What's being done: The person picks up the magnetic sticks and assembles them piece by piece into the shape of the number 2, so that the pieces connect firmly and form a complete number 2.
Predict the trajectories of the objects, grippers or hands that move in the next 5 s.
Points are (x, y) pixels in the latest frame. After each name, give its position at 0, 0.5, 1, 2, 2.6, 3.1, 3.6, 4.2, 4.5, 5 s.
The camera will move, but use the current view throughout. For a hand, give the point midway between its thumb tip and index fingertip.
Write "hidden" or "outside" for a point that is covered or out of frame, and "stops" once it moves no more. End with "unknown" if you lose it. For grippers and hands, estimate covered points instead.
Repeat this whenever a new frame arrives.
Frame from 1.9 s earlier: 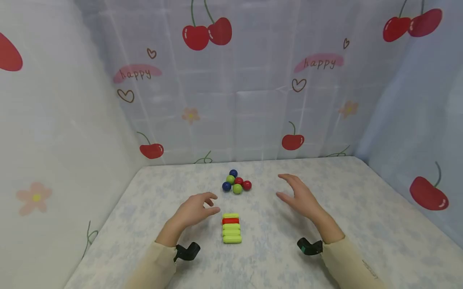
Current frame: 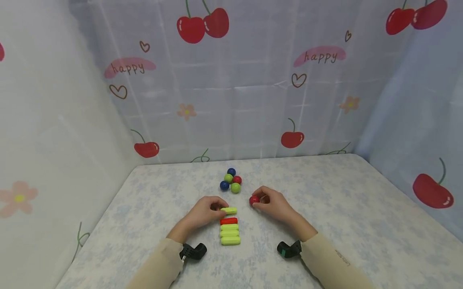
yellow-green magnetic stick: (229, 210) (236, 197) (238, 201) stops
blue magnetic ball: (224, 185) (224, 185) (224, 185) (224, 185) (225, 185) (224, 186) (222, 188) (224, 200) stops
left hand: (229, 210) (236, 198) (238, 201) (233, 194) (226, 182) (228, 184) (225, 187) (227, 198) stops

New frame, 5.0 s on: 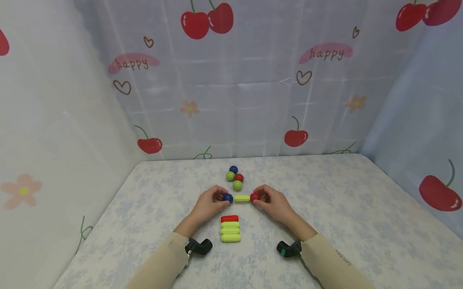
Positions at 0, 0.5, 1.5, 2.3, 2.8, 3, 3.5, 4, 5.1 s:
red magnetic stick: (229, 218) (229, 218) (229, 218) (230, 218) (231, 219) (231, 218) (241, 201) (264, 193) (257, 203)
right hand: (255, 197) (255, 197) (243, 198) (234, 215) (235, 217) (235, 218) (246, 203) (269, 195) (255, 204)

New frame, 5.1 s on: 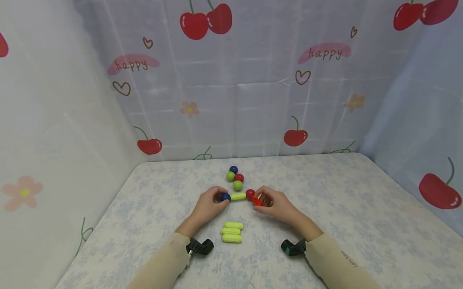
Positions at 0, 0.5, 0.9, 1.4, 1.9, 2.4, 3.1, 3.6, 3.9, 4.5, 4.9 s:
red magnetic ball: (250, 194) (250, 195) (250, 195) (250, 195) (246, 195) (242, 196) stops
red magnetic stick: (258, 202) (253, 205) (253, 206) (251, 208) (247, 208) (242, 209) stops
right hand: (256, 204) (251, 208) (251, 209) (256, 197) (257, 198) (257, 199) (257, 195) (245, 184) stops

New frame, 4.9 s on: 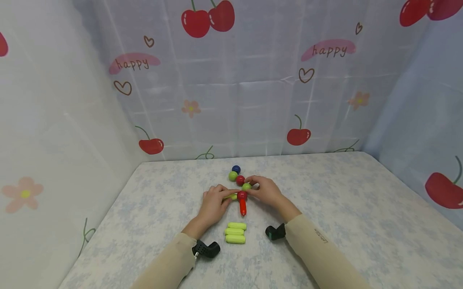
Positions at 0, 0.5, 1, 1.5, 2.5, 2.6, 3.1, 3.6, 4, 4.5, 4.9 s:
red magnetic ball: (242, 196) (242, 196) (242, 196) (242, 196) (242, 196) (242, 196) (242, 196) (249, 192) (255, 188) stops
yellow-green magnetic stick: (232, 197) (232, 197) (232, 197) (232, 197) (232, 197) (232, 197) (232, 197) (237, 192) (244, 189) stops
red magnetic stick: (243, 208) (243, 208) (243, 208) (243, 208) (243, 208) (243, 208) (243, 208) (251, 201) (258, 197) stops
green magnetic ball: (247, 187) (252, 192) (252, 207) (249, 214) (247, 216) (247, 217) (248, 217) (254, 213) (261, 208) stops
left hand: (237, 195) (237, 194) (237, 194) (237, 194) (238, 195) (238, 195) (235, 192) (230, 187) (230, 187) (239, 207) (240, 223)
right hand: (247, 187) (253, 192) (253, 207) (250, 214) (247, 215) (246, 215) (246, 218) (252, 214) (259, 209) (262, 206) (262, 206)

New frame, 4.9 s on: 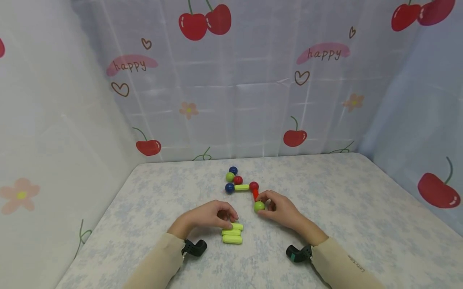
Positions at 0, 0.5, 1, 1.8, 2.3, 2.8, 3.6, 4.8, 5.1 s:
yellow-green magnetic stick: (234, 226) (234, 225) (234, 220) (243, 209) stops
left hand: (237, 223) (237, 223) (236, 221) (243, 210) (245, 211) (244, 211) (243, 209) (228, 178) (233, 171)

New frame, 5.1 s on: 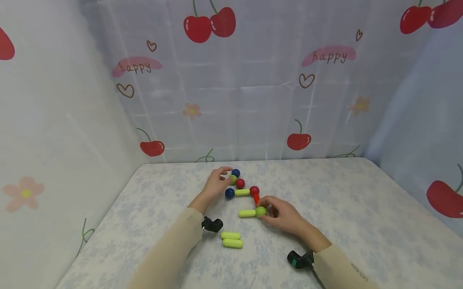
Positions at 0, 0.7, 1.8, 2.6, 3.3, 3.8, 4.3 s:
green magnetic ball: (233, 180) (230, 181) (228, 188) (230, 212) stops
left hand: (235, 174) (235, 179) (233, 186) (236, 211) stops

